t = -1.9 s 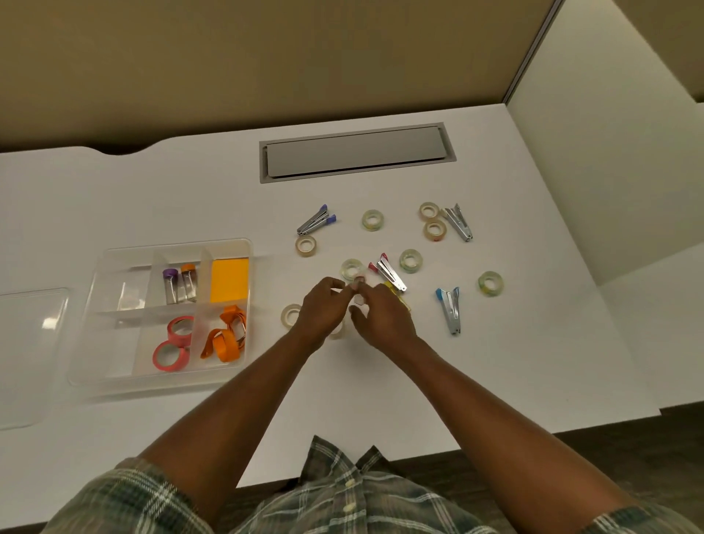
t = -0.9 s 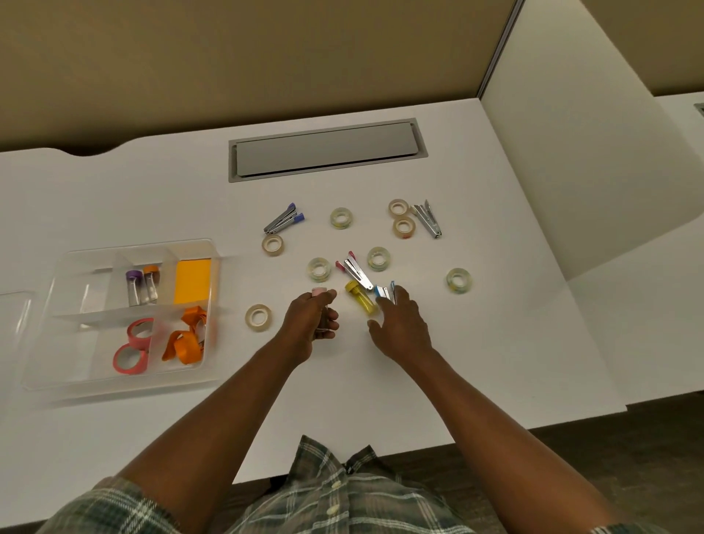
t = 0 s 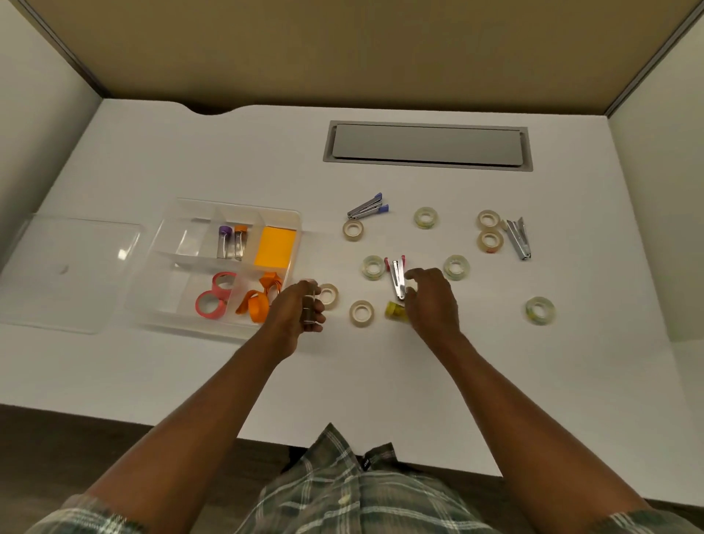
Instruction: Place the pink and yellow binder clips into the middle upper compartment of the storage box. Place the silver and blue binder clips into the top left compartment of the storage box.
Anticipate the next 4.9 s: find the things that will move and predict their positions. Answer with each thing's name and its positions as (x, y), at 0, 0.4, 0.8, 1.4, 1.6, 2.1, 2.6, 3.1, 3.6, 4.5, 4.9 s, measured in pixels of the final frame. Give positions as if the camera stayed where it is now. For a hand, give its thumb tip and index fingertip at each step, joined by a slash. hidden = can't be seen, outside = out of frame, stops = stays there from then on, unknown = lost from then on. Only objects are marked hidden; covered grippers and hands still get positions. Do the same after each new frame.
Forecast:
small bottle with pink cap: (309, 305) (314, 313) (305, 298) (230, 243) stops
small yellow bottle: (398, 313) (398, 312) (381, 296) (234, 229) (232, 231) (246, 236) stops
silver stapler with pink tips: (396, 277) (396, 277) (396, 277) (396, 277) (396, 277) (396, 277) (396, 277) (394, 272) (362, 304) (287, 294) (220, 270)
silver stapler with light blue tips: (435, 305) (422, 304) (422, 304) (422, 304) (422, 304) (422, 304) (422, 304) hidden hidden (368, 289) (255, 266)
left hand: (314, 285)/(321, 294) (319, 292)/(329, 303) (300, 276)/(310, 285) (203, 201)/(231, 223) (194, 193)/(224, 218) (197, 196)/(222, 215) (298, 227)/(310, 243) (361, 273)/(362, 287) (365, 280)/(369, 287) (284, 265)/(291, 279) (204, 236)/(225, 249)
right hand: (415, 291)/(411, 277) (404, 324)/(403, 306) (372, 298)/(373, 296) (223, 229)/(216, 232) (222, 222)/(216, 229) (248, 218)/(253, 230) (381, 288)/(392, 260) (400, 290)/(411, 266) (405, 312)/(410, 296) (364, 280)/(368, 271) (245, 248)/(235, 251)

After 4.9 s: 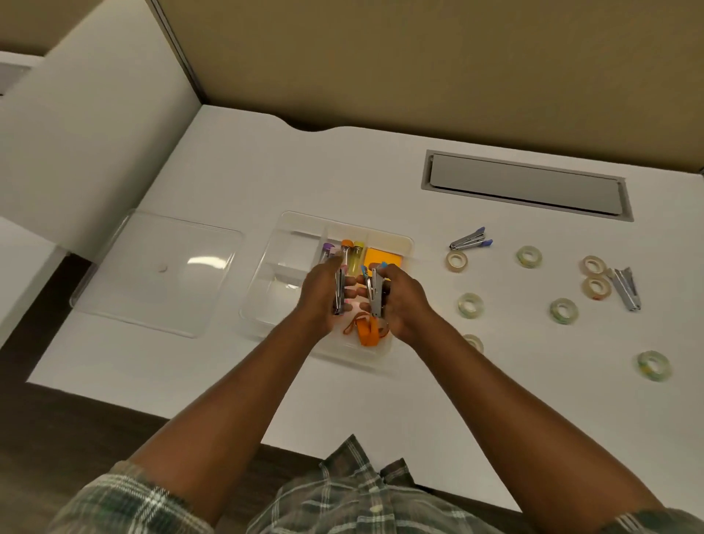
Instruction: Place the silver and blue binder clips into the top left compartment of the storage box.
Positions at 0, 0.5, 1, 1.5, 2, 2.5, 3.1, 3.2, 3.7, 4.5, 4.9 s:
silver stapler with pink tips: (339, 290) (294, 242) (295, 250) (298, 250) (300, 250) (300, 250) (300, 250) (300, 250) (300, 250) (300, 250) hidden
silver stapler with light blue tips: (375, 290) (305, 243) (300, 242) stops
silver stapler with dark blue tips: (470, 240) (470, 240) (470, 240) (470, 240) (470, 240) (478, 239) (502, 275) (488, 291) (510, 321) (420, 289) (314, 247)
silver stapler with grey tips: (625, 288) (625, 288) (625, 288) (625, 288) (625, 288) (625, 288) (621, 294) (608, 311) (580, 349) (444, 298) (329, 259)
left hand: (340, 256)/(353, 270) (285, 200)/(306, 221) (284, 196)/(302, 220) (322, 199)/(326, 217) (461, 235)/(458, 237) (493, 279)/(481, 253) (506, 307)/(513, 285) (506, 313)/(518, 292) (508, 341)/(516, 340) (417, 270)/(421, 263) (309, 239)/(311, 226)
right hand: (381, 272)/(367, 274) (304, 219)/(291, 228) (299, 197)/(292, 222) (338, 198)/(328, 220) (470, 245)/(459, 262) (597, 312)/(615, 292) (612, 323)/(625, 301) (606, 330)/(621, 314) (583, 358)/(591, 349) (447, 284)/(435, 275) (329, 239)/(320, 237)

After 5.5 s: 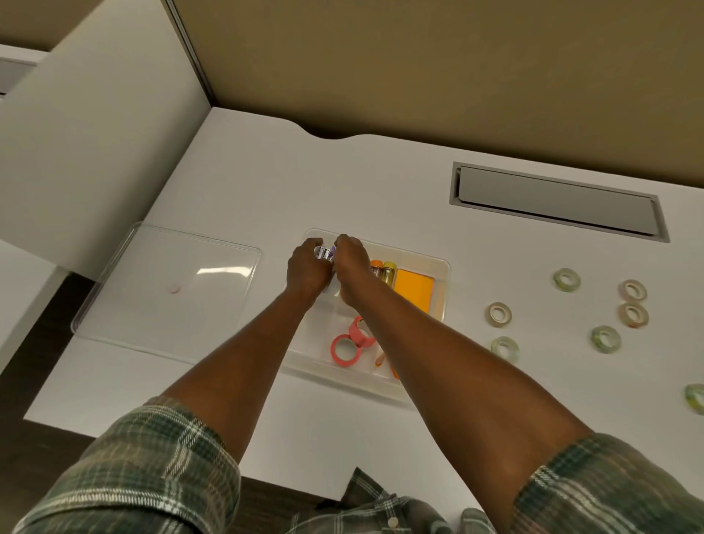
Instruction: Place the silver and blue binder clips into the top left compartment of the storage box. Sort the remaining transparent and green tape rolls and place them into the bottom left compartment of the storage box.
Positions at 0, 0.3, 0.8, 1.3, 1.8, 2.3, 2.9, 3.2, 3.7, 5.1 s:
silver stapler with grey tips: (332, 257) (337, 274) stops
beige tape roll: (477, 355) (477, 355) (477, 355) (477, 355) (463, 350) (448, 345) (298, 320) (303, 321) (299, 326) (299, 326)
beige tape roll: (481, 373) (481, 373) (481, 373) (481, 373) (492, 383) (472, 350) (314, 319) (310, 321) hidden (334, 328)
clear greenish tape roll: (504, 349) (504, 349) (504, 349) (504, 349) (504, 349) (504, 349) (504, 349) (504, 349) (504, 349) (543, 386)
left hand: (329, 262)/(325, 245) (328, 265)/(323, 250) (401, 297)/(401, 284) (486, 366)/(488, 335) (474, 388)/(477, 366) (452, 334)/(467, 339) (288, 301)/(300, 310) (291, 293)/(299, 308) (350, 296)/(343, 308) (499, 371)/(504, 364)
right hand: (343, 245)/(335, 247) (354, 248)/(349, 247) (442, 288)/(428, 283) (515, 385)/(519, 357) (512, 404)/(510, 376) (493, 345)/(473, 343) (309, 301)/(305, 310) (307, 295)/(307, 300) (398, 304)/(391, 308) (551, 396)/(558, 393)

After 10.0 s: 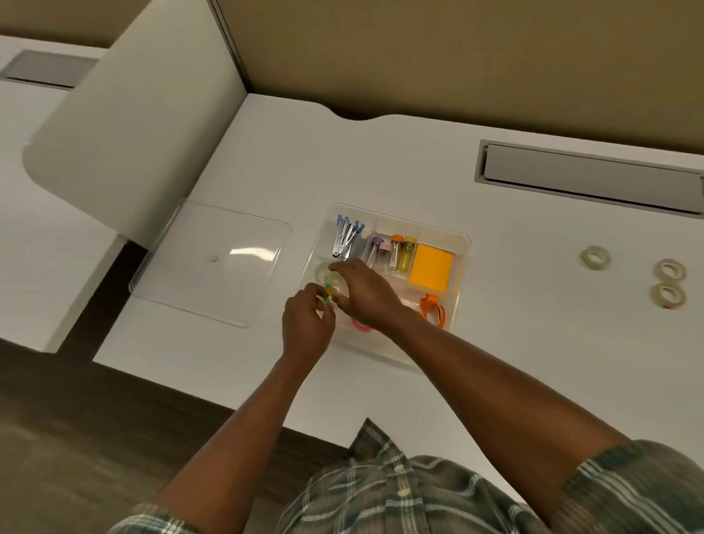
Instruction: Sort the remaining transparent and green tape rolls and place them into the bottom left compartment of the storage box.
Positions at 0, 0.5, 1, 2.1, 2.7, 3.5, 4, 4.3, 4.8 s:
clear greenish tape roll: (324, 299) (338, 295) (346, 303) stops
clear tape roll with green-yellow core: (336, 286) (352, 286) (343, 296) stops
clear greenish tape roll: (595, 258) (595, 258) (595, 258) (593, 273) (547, 329) (328, 287) (322, 298) (324, 300) (329, 303)
beige tape roll with red mark: (668, 295) (668, 295) (668, 295) (656, 311) (573, 332) (357, 278) (341, 291) (346, 290) (355, 288)
left hand: (328, 304)/(326, 298) (347, 297)/(336, 283) (500, 291)/(497, 276) (581, 297)/(582, 269) (551, 340)/(544, 322) (338, 298)/(328, 274) (326, 313)/(315, 289) (356, 307)/(343, 282) (490, 318)/(484, 288)
right hand: (332, 296)/(332, 267) (348, 292)/(347, 267) (512, 298)/(511, 277) (653, 337)/(663, 319) (566, 343)/(579, 334) (349, 293)/(359, 261) (334, 298)/(334, 267) (364, 297)/(364, 265) (516, 316)/(521, 287)

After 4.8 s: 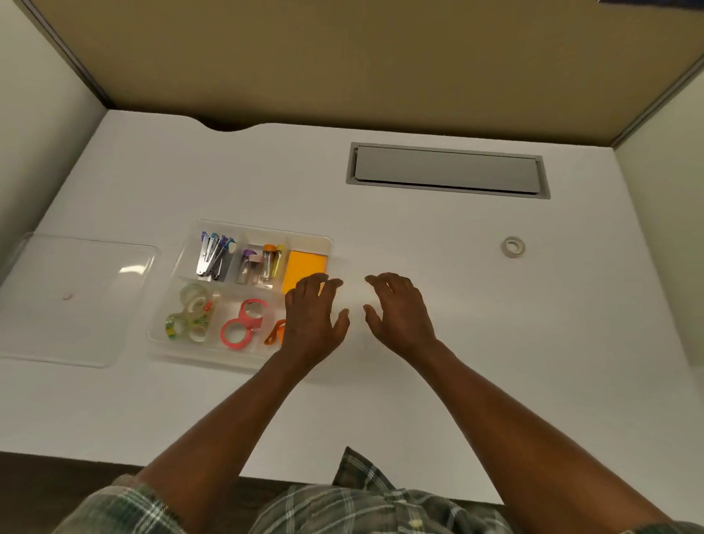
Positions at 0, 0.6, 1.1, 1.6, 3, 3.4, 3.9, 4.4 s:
beige tape roll: (513, 247) (513, 247) (505, 260) (412, 275) (262, 315) stops
clear compartment storage box: (244, 295) (244, 295) (244, 295) (244, 295) (246, 297) (279, 291) (344, 297) (370, 299)
left hand: (348, 315)/(341, 287) (401, 340)/(393, 304) (400, 340)/(393, 304) (381, 371)/(378, 334) (157, 332)/(161, 306) (195, 335)/(196, 305) (262, 333)/(264, 303) (294, 330)/(288, 305)
right hand: (373, 309)/(377, 281) (491, 286)/(510, 256) (504, 271)/(510, 265) (399, 284)/(405, 279) (306, 279)/(326, 257) (357, 289)/(365, 277) (422, 300)/(429, 288) (432, 297)/(454, 287)

